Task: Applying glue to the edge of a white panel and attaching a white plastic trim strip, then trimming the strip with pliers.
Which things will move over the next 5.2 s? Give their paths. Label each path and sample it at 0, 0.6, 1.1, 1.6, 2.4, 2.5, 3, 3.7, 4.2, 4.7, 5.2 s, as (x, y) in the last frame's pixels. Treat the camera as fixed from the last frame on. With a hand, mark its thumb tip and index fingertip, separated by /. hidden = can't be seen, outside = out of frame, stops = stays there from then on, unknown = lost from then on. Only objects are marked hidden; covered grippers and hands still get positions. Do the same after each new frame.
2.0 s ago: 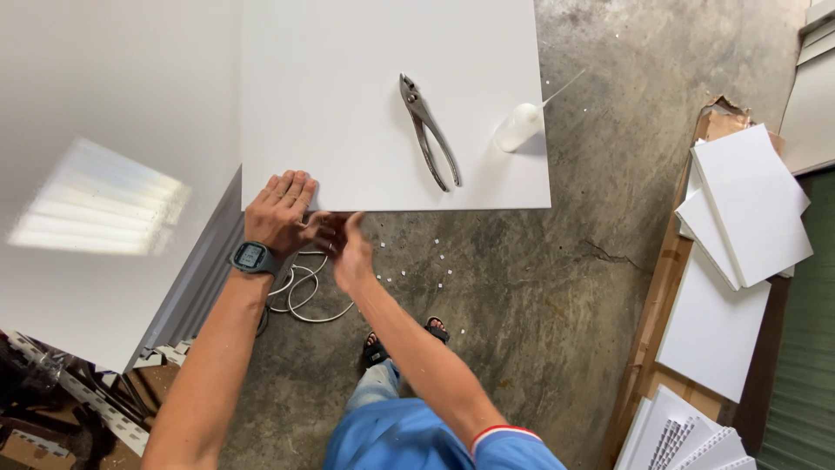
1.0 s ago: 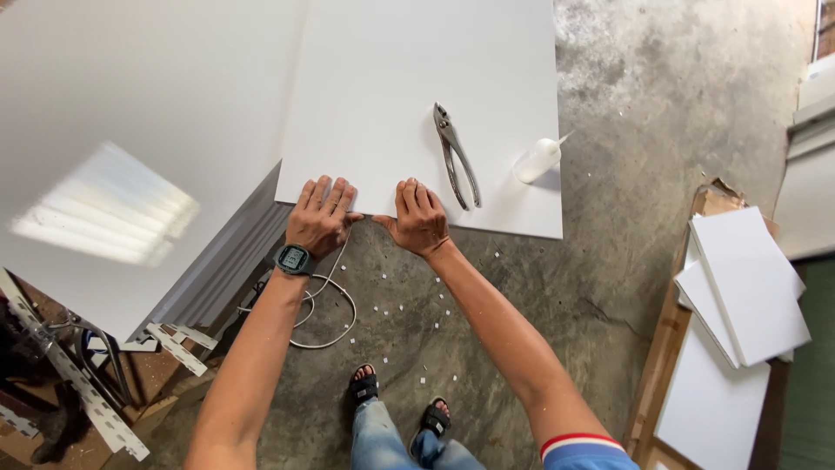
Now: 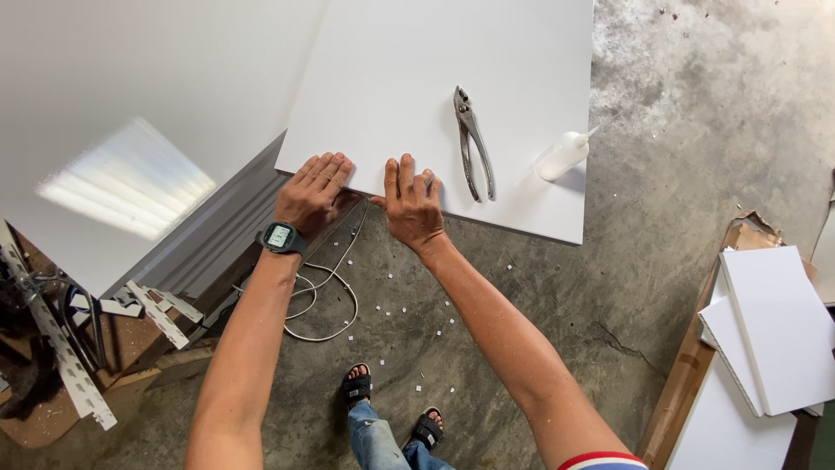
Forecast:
left hand: (351, 189)/(350, 164) (330, 177)/(344, 161) (321, 176)/(338, 157) (338, 174)/(339, 154) (381, 201)/(373, 164) (388, 199)/(409, 170) (416, 197)/(419, 172) (329, 178)/(324, 148) (326, 178)/(328, 154) (329, 187)/(325, 153) (348, 189)/(334, 148)
right hand: (372, 197)/(395, 162) (368, 195)/(394, 155) (361, 186)/(394, 147) (446, 215)/(449, 192) (483, 219)/(503, 193) (484, 218)/(504, 193) (441, 206)/(470, 174) (440, 208)/(466, 177) stops

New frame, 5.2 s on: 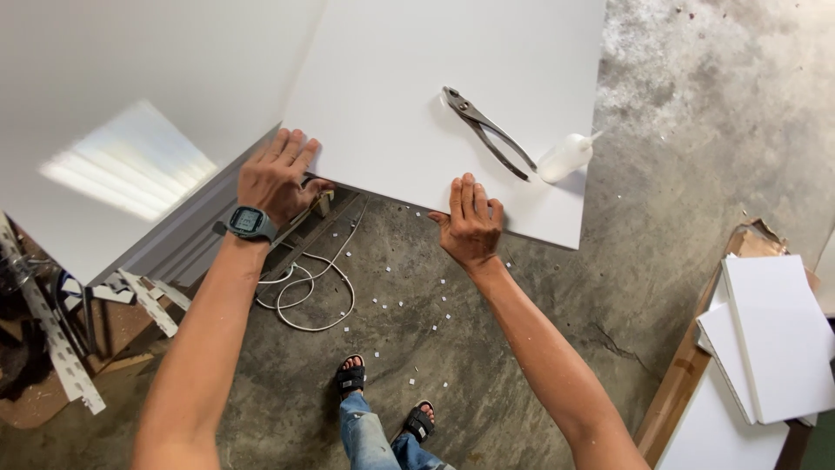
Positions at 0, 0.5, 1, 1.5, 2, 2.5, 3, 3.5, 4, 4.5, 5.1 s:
white notched plastic trim strip: hidden hidden hidden hidden hidden outside outside (40, 319) (48, 318) outside outside
left hand: (334, 185)/(320, 142) (327, 160)/(343, 136) (357, 187)/(341, 144) (354, 183)/(339, 146) (364, 185)/(343, 144) (264, 277)/(266, 270) (112, 323)/(99, 316) (112, 310)/(98, 323) (108, 316)/(103, 323) (61, 298)/(74, 296) outside
right hand: (430, 208)/(459, 180) (490, 219)/(496, 200) (521, 233)/(560, 199) (519, 232)/(552, 201) (523, 227)/(547, 201) (528, 204)/(534, 180) (524, 260)/(546, 254) (266, 389)/(271, 379) (238, 399)/(241, 388) (249, 405)/(251, 396) (54, 357)/(31, 361)

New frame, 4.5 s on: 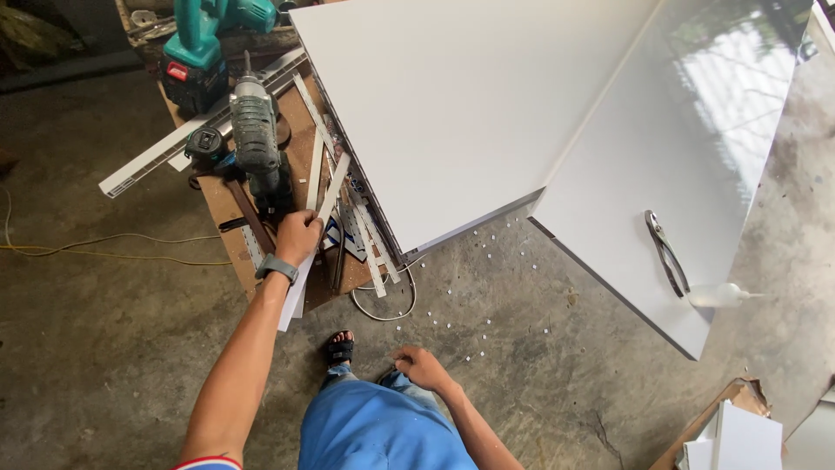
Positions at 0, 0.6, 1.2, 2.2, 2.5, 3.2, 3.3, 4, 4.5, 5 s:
white notched plastic trim strip: (316, 238) (352, 161) (436, 227) (633, 266) (536, 247) (554, 178) (551, 169) (543, 163) stops
left hand: (319, 218)/(320, 219) (341, 146)/(347, 151) (404, 233)/(410, 228) (554, 259)/(557, 259) (519, 234)/(518, 229) (538, 213)/(543, 213) (535, 214)/(544, 212) (533, 202)/(546, 187) stops
right hand: (398, 364)/(395, 357) (418, 282)/(379, 273) (452, 255)/(439, 235) (589, 254)/(588, 255) (648, 279)/(643, 274) (559, 240)/(546, 234) (558, 234)/(547, 230) (564, 227)/(555, 228) stops

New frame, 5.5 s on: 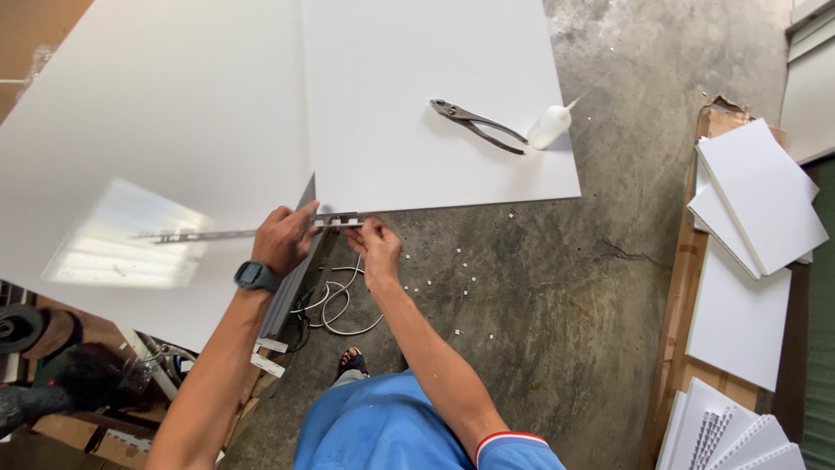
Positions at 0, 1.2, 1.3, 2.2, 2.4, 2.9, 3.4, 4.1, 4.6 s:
white notched plastic trim strip: (250, 232) outside outside outside outside outside outside outside outside
dark long-handled metal snips: hidden (212, 376) (215, 367) (328, 458) (365, 447) (395, 435) (398, 439) (393, 433) (339, 398)
left hand: (315, 227)/(316, 204) outside outside outside/(246, 444) (293, 451)/(294, 426) (332, 439)/(331, 419) (330, 436)/(334, 426) (330, 436)/(336, 431) (261, 395)/(266, 396)
right hand: (369, 221)/(362, 222) (220, 425)/(220, 376) (231, 403)/(226, 363) outside outside/(354, 465) (434, 463)/(378, 414) (438, 463)/(376, 419) (429, 463)/(376, 416) (357, 420)/(318, 399)

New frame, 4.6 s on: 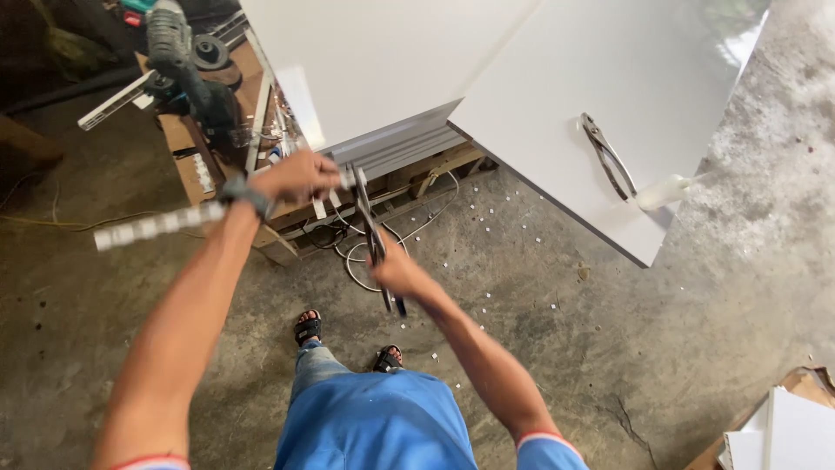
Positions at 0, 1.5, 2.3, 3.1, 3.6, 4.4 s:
white notched plastic trim strip: (219, 210) (244, 157) (211, 141) (356, 131) (388, 103) (395, 100)
dark long-handled metal snips: (374, 239) (341, 210) hidden hidden hidden hidden
left hand: (342, 180)/(338, 191) (333, 123)/(340, 130) (233, 74)/(233, 99) (447, 162)/(439, 161) (434, 136)/(437, 135) (435, 129)/(439, 128)
right hand: (370, 264)/(362, 226) (352, 239)/(342, 199) (272, 195)/(301, 163) (455, 170)/(449, 163) (462, 156)/(462, 151) (466, 159)/(468, 155)

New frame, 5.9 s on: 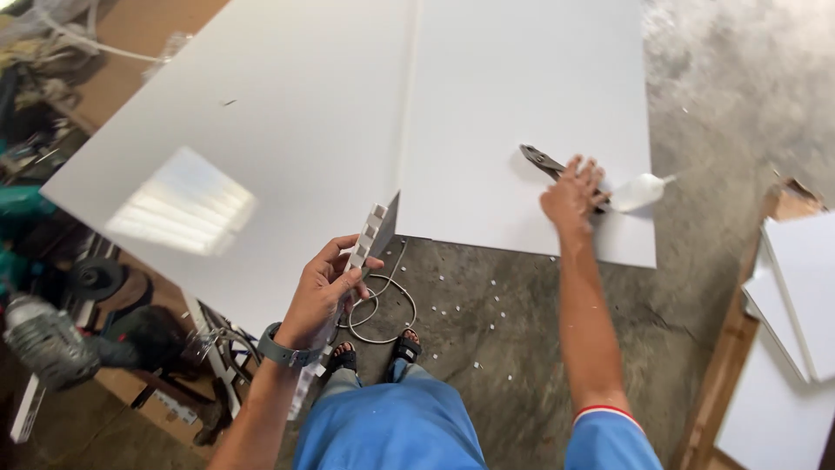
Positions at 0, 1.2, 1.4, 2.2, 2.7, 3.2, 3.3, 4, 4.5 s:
silver slip-joint pliers: (561, 176) outside outside outside outside outside outside outside outside
white notched plastic trim strip: (339, 300) outside outside outside outside outside outside outside outside
left hand: (360, 270)/(366, 239) (203, 447)/(224, 412) outside/(219, 433) outside/(253, 461) outside/(262, 459) (208, 462)/(249, 453) (200, 464)/(234, 430) (209, 467)/(227, 438) outside
right hand: (550, 190)/(579, 158) outside outside outside outside outside outside outside outside

